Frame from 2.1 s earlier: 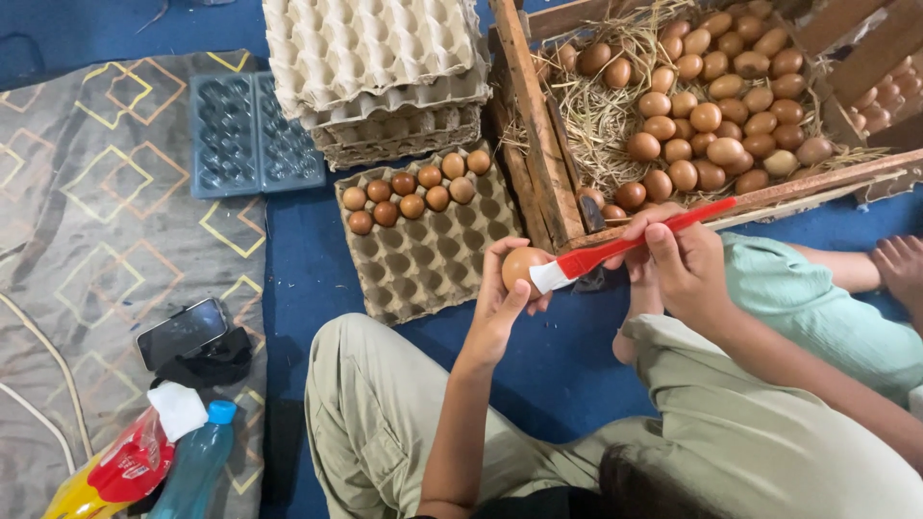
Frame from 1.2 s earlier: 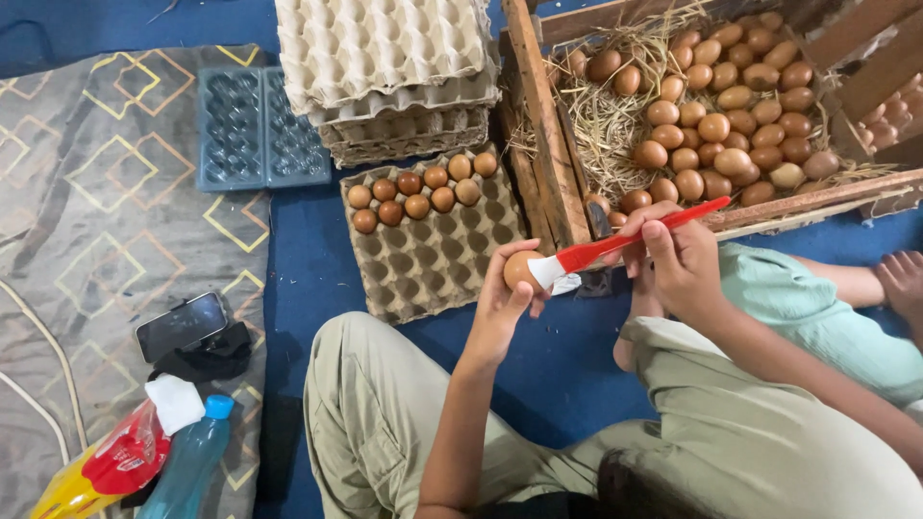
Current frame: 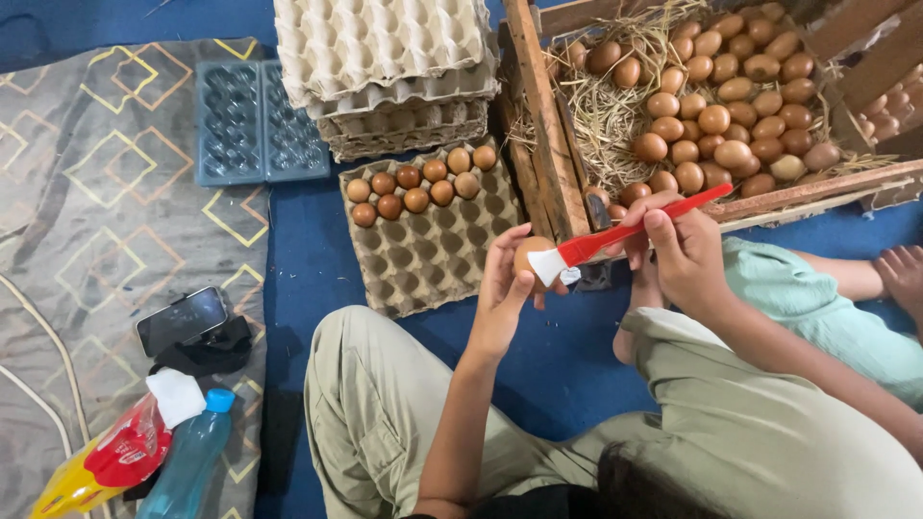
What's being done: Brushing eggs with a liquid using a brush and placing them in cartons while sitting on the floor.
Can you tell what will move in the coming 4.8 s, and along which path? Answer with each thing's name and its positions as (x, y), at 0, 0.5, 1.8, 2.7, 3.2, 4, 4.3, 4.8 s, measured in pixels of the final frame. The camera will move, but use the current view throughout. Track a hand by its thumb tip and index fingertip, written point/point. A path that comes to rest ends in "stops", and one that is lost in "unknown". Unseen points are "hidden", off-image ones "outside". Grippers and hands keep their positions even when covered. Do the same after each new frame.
brown egg: (535, 261) (531, 261) (522, 270) (545, 278) (538, 268) (528, 265) stops
left hand: (522, 269)/(528, 226) (537, 277)/(537, 232) (493, 267)/(532, 235) (513, 268)/(551, 246) (508, 265)/(538, 239) (522, 273)/(517, 240) (519, 276)/(528, 230) (519, 275)/(531, 238)

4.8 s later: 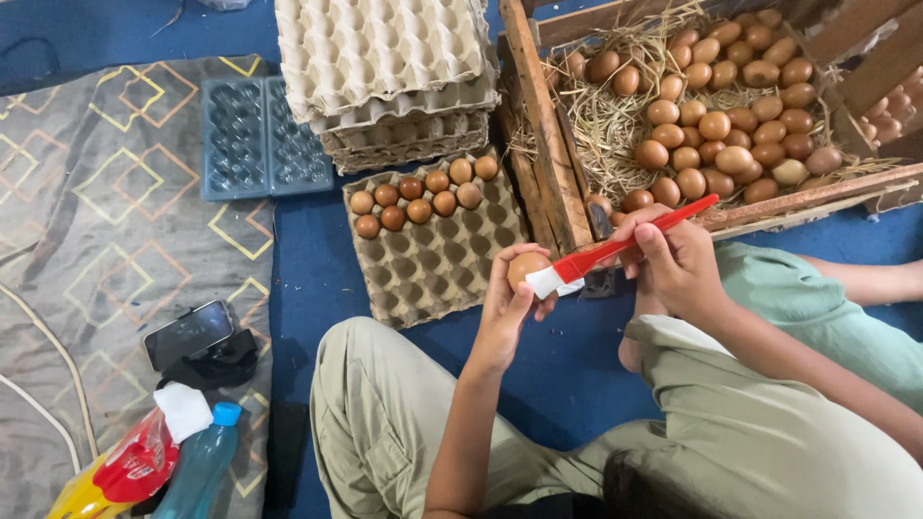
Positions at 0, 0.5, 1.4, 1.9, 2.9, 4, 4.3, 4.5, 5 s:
brown egg: (529, 274) (532, 282) (532, 280) (530, 286) (534, 281) (534, 288) (535, 281) (533, 295) (534, 296)
left hand: (520, 282)/(532, 245) (515, 285)/(534, 257) (544, 306)/(526, 257) (487, 279)/(525, 257) (519, 277)/(540, 257) (522, 280)/(548, 263) (505, 274)/(531, 254) (496, 267)/(532, 261) (506, 274)/(535, 268)

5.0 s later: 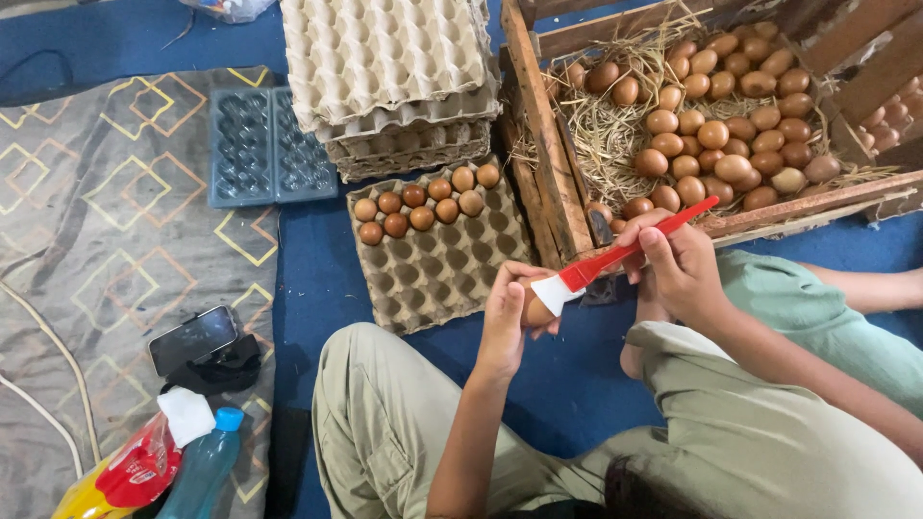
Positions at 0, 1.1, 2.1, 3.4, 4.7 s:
brown egg: (538, 303) (537, 283) (528, 291) stops
left hand: (510, 280)/(539, 275) (502, 284)/(534, 249) (508, 294)/(534, 251) (519, 280)/(539, 256) (530, 289)/(541, 263)

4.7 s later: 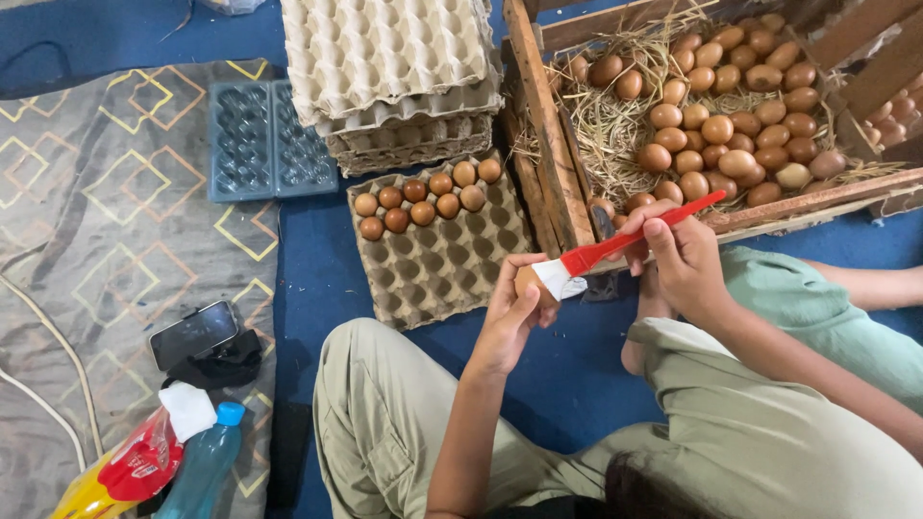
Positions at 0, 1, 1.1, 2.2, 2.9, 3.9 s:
left hand: (532, 283)/(543, 257) (520, 282)/(540, 258) (506, 275)/(537, 252) (530, 284)/(540, 241) stops

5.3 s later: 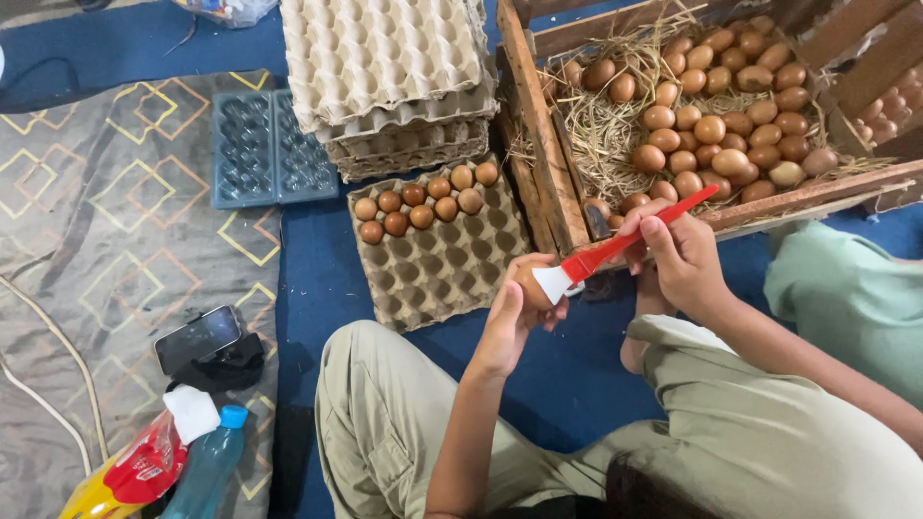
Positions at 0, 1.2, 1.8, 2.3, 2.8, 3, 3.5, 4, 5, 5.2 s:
left hand: (503, 279)/(549, 256) (535, 284)/(539, 251) (537, 282)/(546, 249) (523, 276)/(541, 254) (515, 269)/(547, 247) (538, 282)/(546, 252) (527, 280)/(548, 248) (525, 287)/(541, 253) (544, 304)/(539, 252) (525, 292)/(525, 253)

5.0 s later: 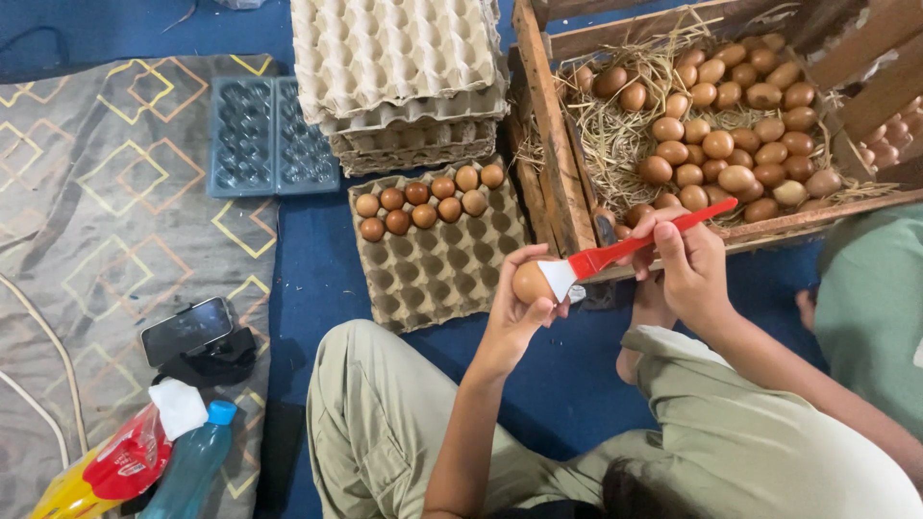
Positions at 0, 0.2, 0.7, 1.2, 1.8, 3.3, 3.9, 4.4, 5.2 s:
left hand: (549, 301)/(544, 249) (530, 288)/(530, 249) (522, 284)/(541, 248) (533, 286)/(532, 251) (545, 291)/(549, 248) (530, 295)/(541, 240) (528, 286)/(545, 254) (532, 284)/(546, 251) (531, 296)/(537, 241)

